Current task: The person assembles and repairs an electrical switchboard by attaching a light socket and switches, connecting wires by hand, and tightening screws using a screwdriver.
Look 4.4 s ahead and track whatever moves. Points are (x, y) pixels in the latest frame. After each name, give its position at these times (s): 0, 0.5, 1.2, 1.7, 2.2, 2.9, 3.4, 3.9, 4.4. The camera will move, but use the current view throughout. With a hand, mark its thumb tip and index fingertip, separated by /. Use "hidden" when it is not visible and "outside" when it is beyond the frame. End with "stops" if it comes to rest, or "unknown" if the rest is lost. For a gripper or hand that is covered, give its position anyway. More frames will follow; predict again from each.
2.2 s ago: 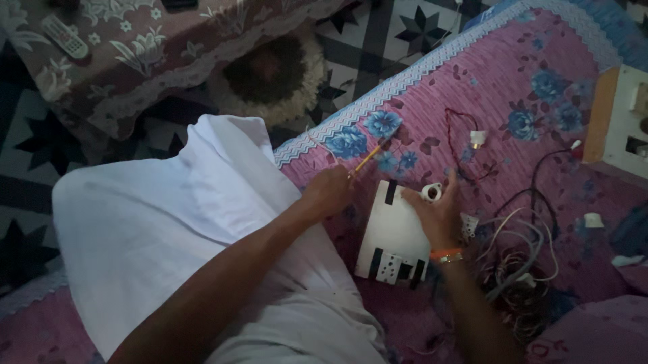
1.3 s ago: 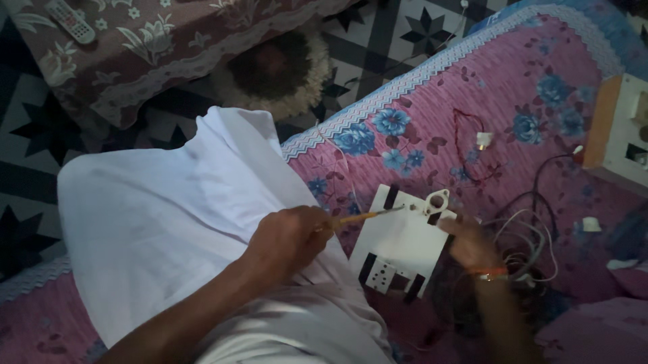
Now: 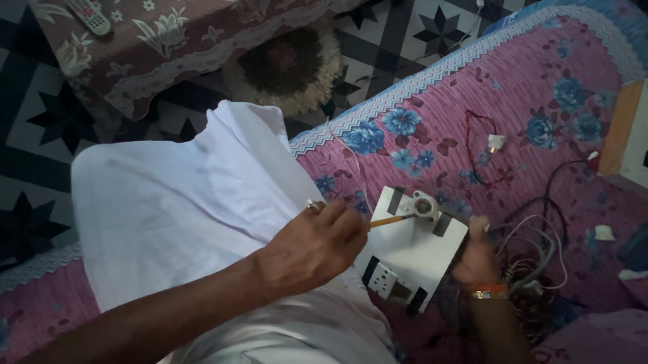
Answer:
yellow screwdriver: (381, 223) (373, 229) (411, 171) (456, 205) (461, 199) stops
white switchboard with black tape: (413, 250) (406, 247) (412, 263) (418, 261) stops
white oval lamp holder shell: (424, 206) (414, 199) (440, 218) stops
white lamp holder with red wires: (496, 143) (496, 143) (496, 143) (496, 143) (496, 143) (394, 177) (404, 194) (364, 185) (361, 187)
left hand: (347, 245)/(355, 230) (329, 267)/(325, 261) (382, 174)/(383, 170) (413, 210)/(435, 209) (387, 220)/(387, 214) (382, 141)/(386, 146) (396, 175)/(419, 179) (337, 179)/(366, 165) (331, 185)/(359, 166)
right hand: (486, 219)/(433, 210) (441, 201)/(430, 207) (442, 216)/(420, 217) (457, 216)/(458, 222) (505, 178)/(510, 177) (621, 193)/(631, 171) (594, 250)/(583, 241) (401, 266)/(407, 227) (370, 201)/(376, 173)

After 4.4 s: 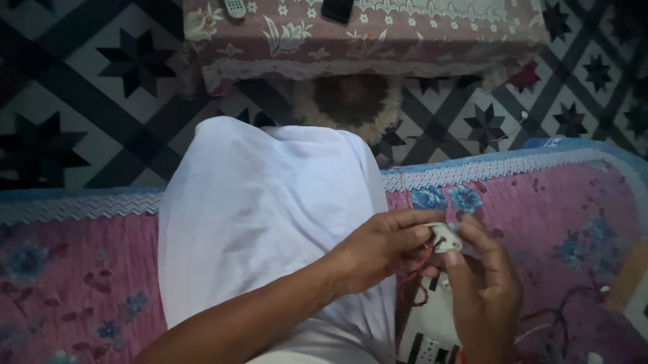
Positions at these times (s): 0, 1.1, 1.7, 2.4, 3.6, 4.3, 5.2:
white lamp holder with red wires: (442, 239) (443, 244) (444, 249) (444, 245) (432, 287) (461, 280) (544, 273)
left hand: (425, 228)/(445, 220) (423, 245)/(449, 232) (425, 245)/(436, 245) (425, 253)/(427, 264) (424, 305)/(441, 280) (456, 287)/(466, 270) (435, 263)/(452, 241)
right hand: (453, 254)/(461, 231) (443, 263)/(459, 228) (435, 262)/(447, 227) (434, 267)/(461, 236) (432, 295)/(424, 281) (461, 296)/(469, 281) (542, 285)/(538, 273)

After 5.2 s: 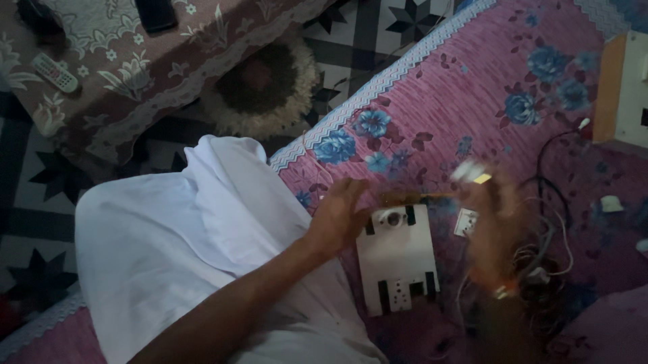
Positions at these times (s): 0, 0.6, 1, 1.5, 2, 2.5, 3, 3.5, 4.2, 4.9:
white switchboard with black tape: (397, 258) (397, 258) (384, 260) (387, 261) (383, 265) (379, 262) (394, 260) (394, 259) (401, 275) (401, 275)
white oval lamp holder shell: (392, 217) (388, 219) (385, 220) (382, 221) (372, 221) (357, 232) (344, 242) (351, 243) (389, 228) (466, 158)
white lamp holder with red wires: (471, 173) (502, 153) stops
left hand: (364, 212)/(370, 183) (383, 239)/(383, 210) (378, 223)/(391, 204) (385, 240)/(376, 216) (378, 234)/(371, 216) (358, 220)/(357, 204) (347, 195)/(374, 217) (336, 186)/(380, 220) (386, 197)/(416, 203) (465, 168)/(465, 163)
right hand: (476, 187)/(475, 172) (447, 181)/(453, 175) (404, 223)/(399, 207) (406, 239)/(400, 212) (404, 234)/(396, 215) (407, 233)/(388, 224) (429, 225)/(405, 212) (422, 222)/(429, 211) (398, 221)/(397, 210) (499, 149)/(496, 149)

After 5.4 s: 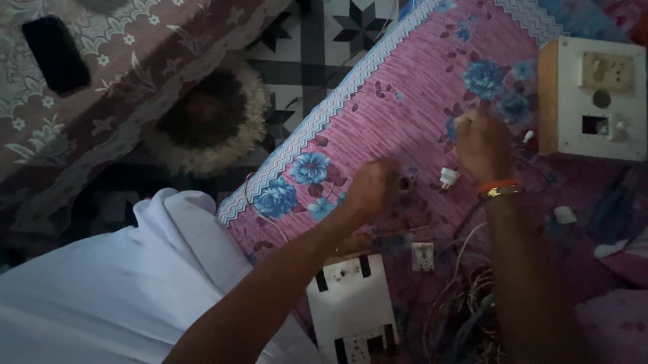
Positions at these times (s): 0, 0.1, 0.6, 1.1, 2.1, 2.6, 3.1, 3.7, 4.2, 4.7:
white oval lamp holder shell: (406, 183) (406, 200) stops
white lamp holder with red wires: (448, 178) (448, 178) (448, 178) (448, 178) (448, 178) (448, 178) (445, 209) outside outside outside
left hand: (392, 177)/(395, 165) (395, 173)/(395, 165) (396, 174)/(392, 184) (381, 199)/(371, 181) (334, 304)/(337, 251) (339, 276)/(325, 256) (330, 267)/(326, 247) (353, 245)/(370, 251) (288, 254)/(315, 266) (295, 327)/(310, 341)
right hand: (462, 120)/(463, 126) (458, 121)/(458, 125) (425, 97)/(441, 89) (442, 49)/(459, 69) (364, 307)/(379, 289) (426, 260)/(432, 249) (442, 195)/(448, 202) outside outside outside/(329, 300)

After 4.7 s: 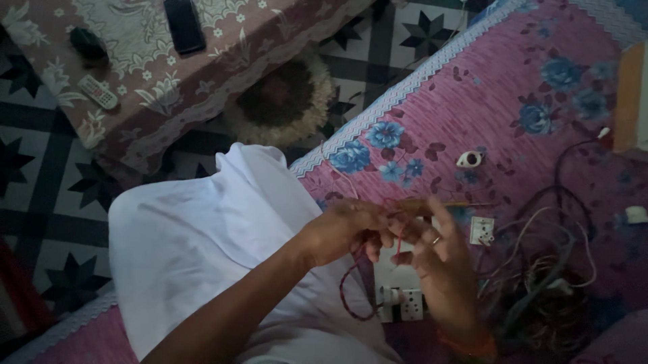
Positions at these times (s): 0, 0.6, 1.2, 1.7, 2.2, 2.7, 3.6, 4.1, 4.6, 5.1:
white lamp holder with red wires: (391, 297) (380, 291) (371, 282) (369, 272) (370, 269) (367, 267) (363, 267) (360, 267) (360, 267) (369, 276)
left hand: (380, 216)/(391, 230) (375, 249)/(398, 230) (367, 246)/(387, 229) (373, 234)/(381, 236) (364, 234)/(377, 229) (365, 239)/(383, 230) (365, 222)/(367, 220) (368, 234)/(374, 232) (366, 234)/(371, 231) (377, 262)/(381, 244)
right hand: (414, 238)/(407, 201) (419, 226)/(421, 199) (440, 204)/(434, 189) (429, 210)/(428, 197) (435, 223)/(426, 208) (391, 241)/(395, 222) (402, 242)/(397, 228) (398, 259)/(392, 261) (390, 241)/(394, 237) (401, 246)/(395, 235)

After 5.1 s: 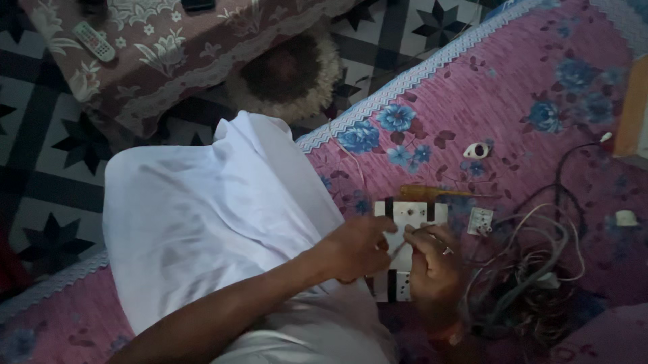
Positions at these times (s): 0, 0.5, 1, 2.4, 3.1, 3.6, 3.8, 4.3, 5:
white lamp holder with red wires: (383, 271) (392, 266) (393, 268) (381, 287) (381, 289) (379, 293) stops
left hand: (389, 256)/(393, 239) (410, 251)/(406, 237) (400, 245)/(400, 243) (398, 226)/(410, 210) (391, 231)/(390, 225) (391, 235)/(394, 228) (398, 236)/(396, 231) (411, 212)/(416, 204) (379, 220)/(388, 217)
right hand: (415, 243)/(411, 231) (424, 251)/(416, 240) (425, 249)/(423, 245) (403, 260)/(405, 250) (416, 234)/(415, 224) (412, 231)/(414, 226) (406, 226)/(411, 220) (403, 230)/(409, 216) (402, 242)/(405, 230)

